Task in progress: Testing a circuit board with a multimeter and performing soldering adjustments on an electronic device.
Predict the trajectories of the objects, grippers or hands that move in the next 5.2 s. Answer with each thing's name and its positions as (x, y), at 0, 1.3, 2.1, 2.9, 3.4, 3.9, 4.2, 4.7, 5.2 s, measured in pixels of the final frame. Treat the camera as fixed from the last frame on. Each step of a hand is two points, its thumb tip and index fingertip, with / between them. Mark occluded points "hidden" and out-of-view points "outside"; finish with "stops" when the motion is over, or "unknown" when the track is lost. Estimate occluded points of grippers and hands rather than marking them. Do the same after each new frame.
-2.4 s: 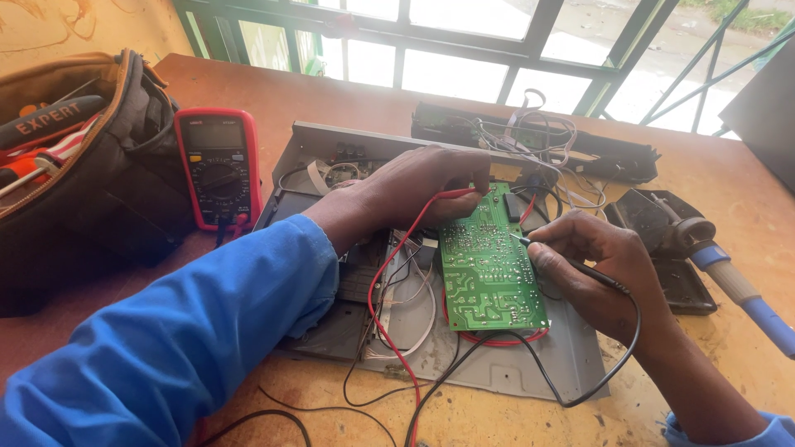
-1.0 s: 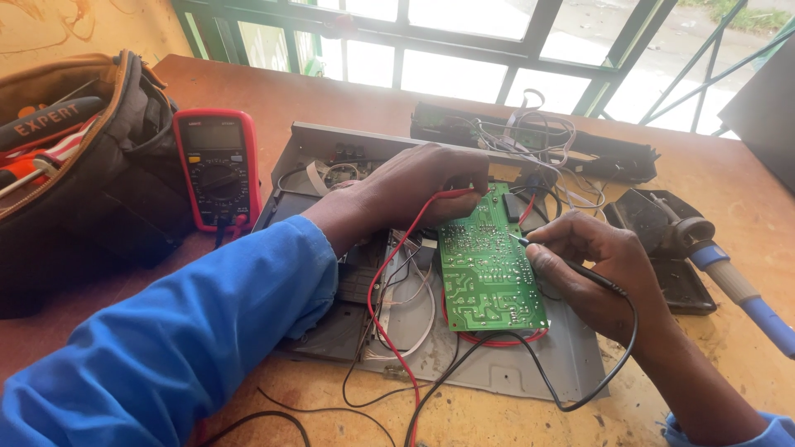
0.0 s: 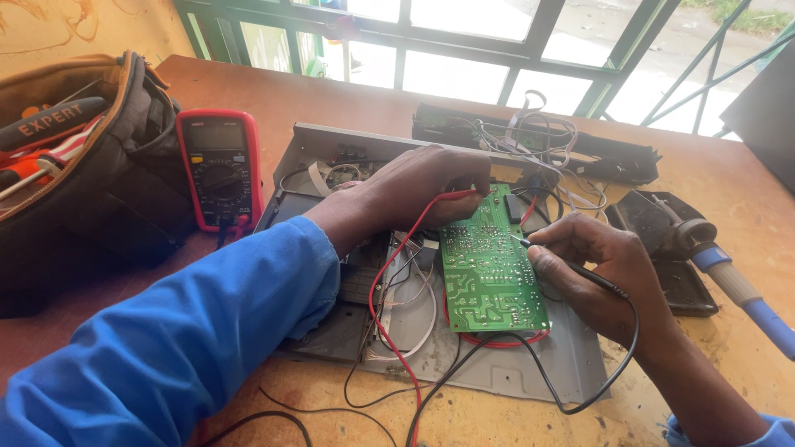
red multimeter probe: (458, 195) (468, 164) (474, 179) (476, 181) (467, 177) stops
black multimeter probe: (571, 266) (556, 238) (561, 238) (563, 237) (545, 249) (543, 247) (543, 246) (548, 241) (556, 235)
left hand: (470, 201)/(473, 198) (488, 182)/(471, 191) (497, 196)/(484, 213) (494, 197)/(484, 216) (488, 193)/(476, 210) (487, 196)/(476, 210) stops
right hand: (533, 255)/(531, 251) (529, 243)/(524, 226) (534, 239)/(526, 233) (534, 239)/(525, 234) (521, 255)/(510, 237) (522, 253)/(509, 236) (523, 253)/(510, 237) (529, 247)/(514, 233) (538, 236)/(524, 227)

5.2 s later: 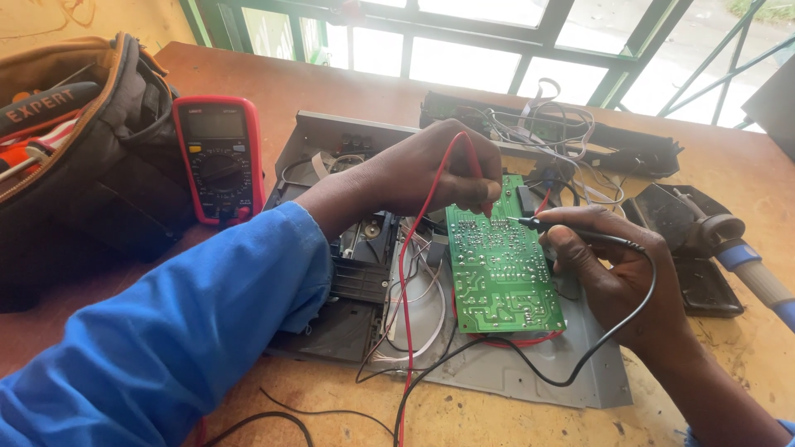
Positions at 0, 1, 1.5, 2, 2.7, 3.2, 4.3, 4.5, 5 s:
red multimeter probe: (478, 174) (477, 171) (477, 170) (477, 170) (479, 173) (458, 157) (460, 164) stops
black multimeter probe: (575, 232) (570, 253) (572, 257) (571, 258) (568, 258) (563, 259) (548, 258) stops
left hand: (501, 194)/(488, 208) (502, 193)/(489, 204) (500, 193)/(489, 204) (498, 193)/(487, 206) (501, 195)/(483, 200) (473, 180)/(446, 183) (477, 188)/(464, 201) stops
right hand: (555, 233)/(540, 223) (538, 249)/(532, 239) (542, 251)/(534, 239) (541, 254)/(531, 241) (534, 262)/(529, 239) (531, 266)/(519, 253) (528, 263)/(525, 253) (526, 267)/(519, 252) (523, 269)/(513, 252)

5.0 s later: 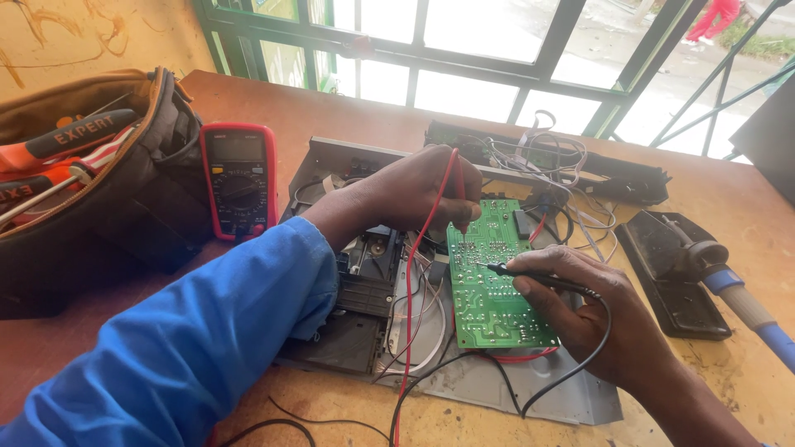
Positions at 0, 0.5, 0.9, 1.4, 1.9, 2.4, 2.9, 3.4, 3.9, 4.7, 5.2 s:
red multimeter probe: (461, 189) (461, 189) (460, 189) (460, 189) (460, 190) (460, 189) (461, 189) (462, 188) (480, 188) (602, 228) (672, 323)
black multimeter probe: (540, 278) (541, 279) (541, 278) (542, 278) (542, 277) (549, 281) (561, 300) (562, 303) (571, 258) (669, 242) (725, 357)
blue-handled soldering iron: (737, 298) (737, 298) (737, 298) (737, 298) (737, 298) (737, 298) (737, 298) (737, 298) (737, 298) (753, 300) outside
left hand: (473, 214)/(464, 225) (473, 215)/(463, 225) (472, 216)/(464, 226) (475, 215)/(464, 224) (475, 215)/(465, 225) (476, 215)/(464, 225) (478, 214)/(466, 224) (478, 213)/(464, 224) (512, 212)/(508, 213) (616, 250)/(613, 254) (671, 322)/(665, 332)
right hand: (518, 288)/(509, 271) (519, 287)/(510, 271) (518, 289)/(510, 271) (519, 287)/(510, 271) (519, 286)/(507, 269) (525, 285)/(510, 270) (532, 301)/(515, 304) (533, 304)/(514, 307) (552, 257)/(554, 256) (765, 305)/(721, 299) outside/(786, 284)

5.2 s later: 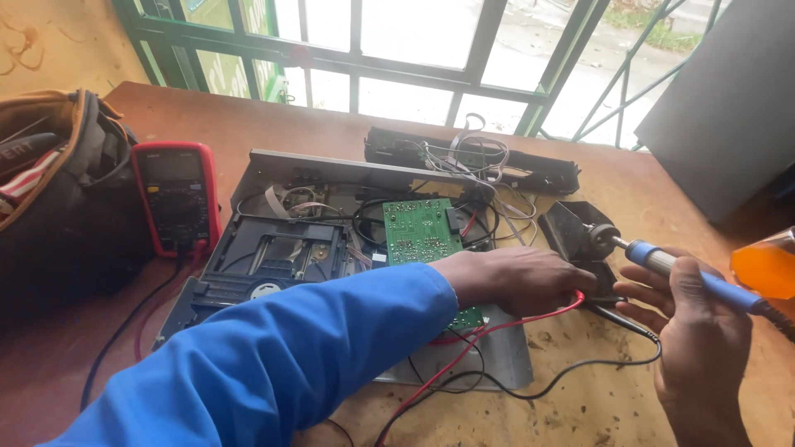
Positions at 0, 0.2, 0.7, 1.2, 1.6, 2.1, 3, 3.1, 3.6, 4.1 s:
red multimeter probe: (575, 294) (583, 293) (592, 295) (470, 245) (380, 209) (275, 166) (267, 179) stops
black multimeter probe: (615, 318) (616, 320) (616, 322) (493, 254) (406, 206) (310, 153) hidden hidden hidden hidden
blue-handled soldering iron: (677, 269) (671, 286) (663, 297) (591, 284) (536, 275) (533, 284) stops
left hand: (575, 293)/(572, 302) (578, 296)/(571, 304) (586, 296)/(564, 303) (398, 156)/(427, 152) (261, 118)/(269, 130) (277, 168)/(293, 152) (395, 239)/(400, 238) (399, 240)/(403, 235) stops
right hand: (684, 259)/(655, 254) (659, 282)/(643, 259) (667, 289)/(660, 272) unknown

